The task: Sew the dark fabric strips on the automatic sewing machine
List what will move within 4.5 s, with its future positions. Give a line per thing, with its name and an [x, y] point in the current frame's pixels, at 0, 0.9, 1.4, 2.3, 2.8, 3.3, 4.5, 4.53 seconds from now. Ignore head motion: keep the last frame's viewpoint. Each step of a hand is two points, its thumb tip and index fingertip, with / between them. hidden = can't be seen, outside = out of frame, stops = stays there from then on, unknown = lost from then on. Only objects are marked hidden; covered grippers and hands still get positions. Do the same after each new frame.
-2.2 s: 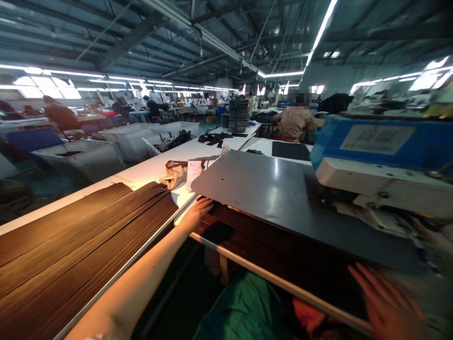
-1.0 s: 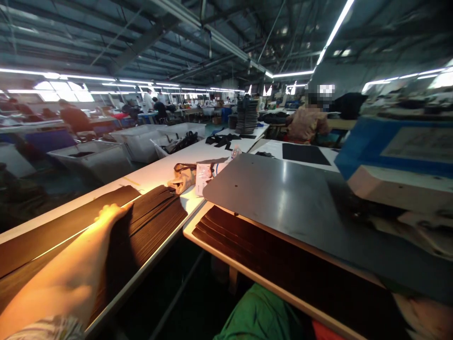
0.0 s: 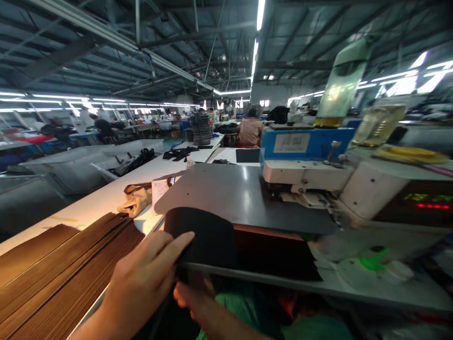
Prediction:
dark fabric strip: [202, 241] [288, 246] [287, 246] [285, 247] [285, 247] [284, 244] [280, 232] [280, 232]
left hand: [170, 254]/[191, 236] [267, 213]/[267, 207] [267, 209]/[269, 203] [266, 207]/[270, 202] stops
right hand: outside/[181, 305] [280, 214]/[277, 206] [276, 201]/[275, 200] [278, 198]/[271, 197] stops

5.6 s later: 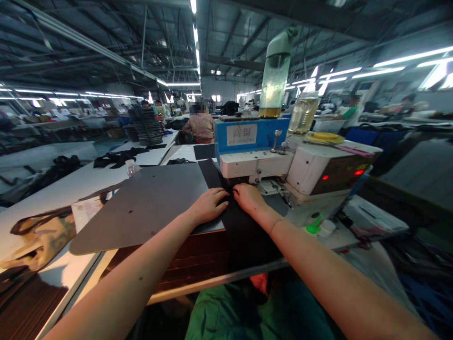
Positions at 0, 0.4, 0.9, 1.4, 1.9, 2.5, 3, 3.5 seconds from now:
dark fabric strip: [238, 215] [234, 206] [225, 189] [214, 176] [205, 173] [204, 199] [218, 210] [220, 216]
left hand: [228, 203]/[230, 197] [228, 204]/[230, 197] [231, 206]/[231, 197] [221, 196]/[226, 191] [211, 187]/[214, 184] [194, 244]/[205, 237] [234, 264]/[239, 248] [245, 286]/[260, 268]
right hand: [235, 191]/[233, 191] [235, 191]/[233, 192] [235, 190]/[235, 193] [235, 189]/[235, 191] [238, 192]/[235, 195] [242, 250]/[233, 248] [239, 247]/[235, 257] [243, 275]/[242, 296]

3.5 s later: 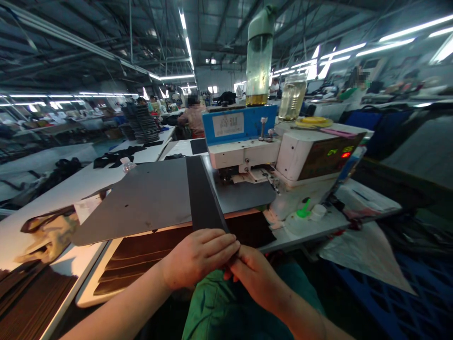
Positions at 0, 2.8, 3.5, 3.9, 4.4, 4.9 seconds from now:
dark fabric strip: hidden hidden [101, 301] [199, 246] [240, 241] [241, 236]

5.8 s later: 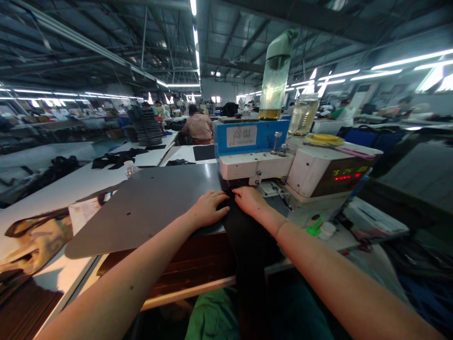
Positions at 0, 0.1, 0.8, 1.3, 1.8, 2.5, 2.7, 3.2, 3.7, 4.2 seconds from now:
dark fabric strip: [249, 250] [249, 250] [247, 247] [245, 238] [244, 228] [239, 219] [237, 215] [234, 206] [225, 188] [213, 176]
left hand: [229, 209]/[230, 199] [229, 208]/[230, 199] [228, 206]/[229, 197] [228, 207]/[230, 198] [228, 207]/[231, 198] [229, 208]/[230, 199] [229, 208]/[231, 199] [229, 208]/[231, 200] [230, 209]/[231, 199] [219, 199]/[227, 193]

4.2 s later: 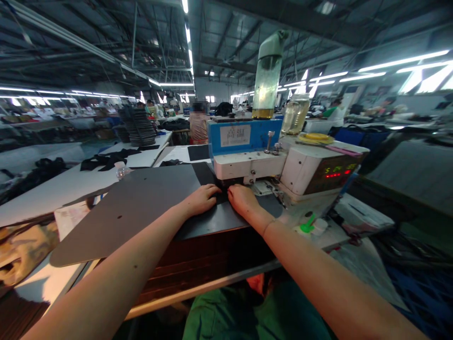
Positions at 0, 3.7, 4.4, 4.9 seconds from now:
dark fabric strip: hidden hidden [178, 286] [239, 251]
left hand: [214, 199]/[222, 193] outside outside [218, 220]/[221, 211]
right hand: [229, 192]/[229, 194] [261, 271]/[254, 260] [214, 274]/[193, 273] [241, 221]/[230, 211]

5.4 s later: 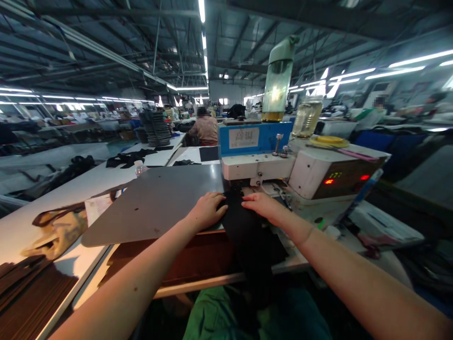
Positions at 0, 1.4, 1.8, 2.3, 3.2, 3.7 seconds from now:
dark fabric strip: [251, 238] [247, 238] [246, 237] [245, 231] [241, 223] [238, 216]
right hand: [242, 205]/[236, 203] [237, 194]/[232, 192] stops

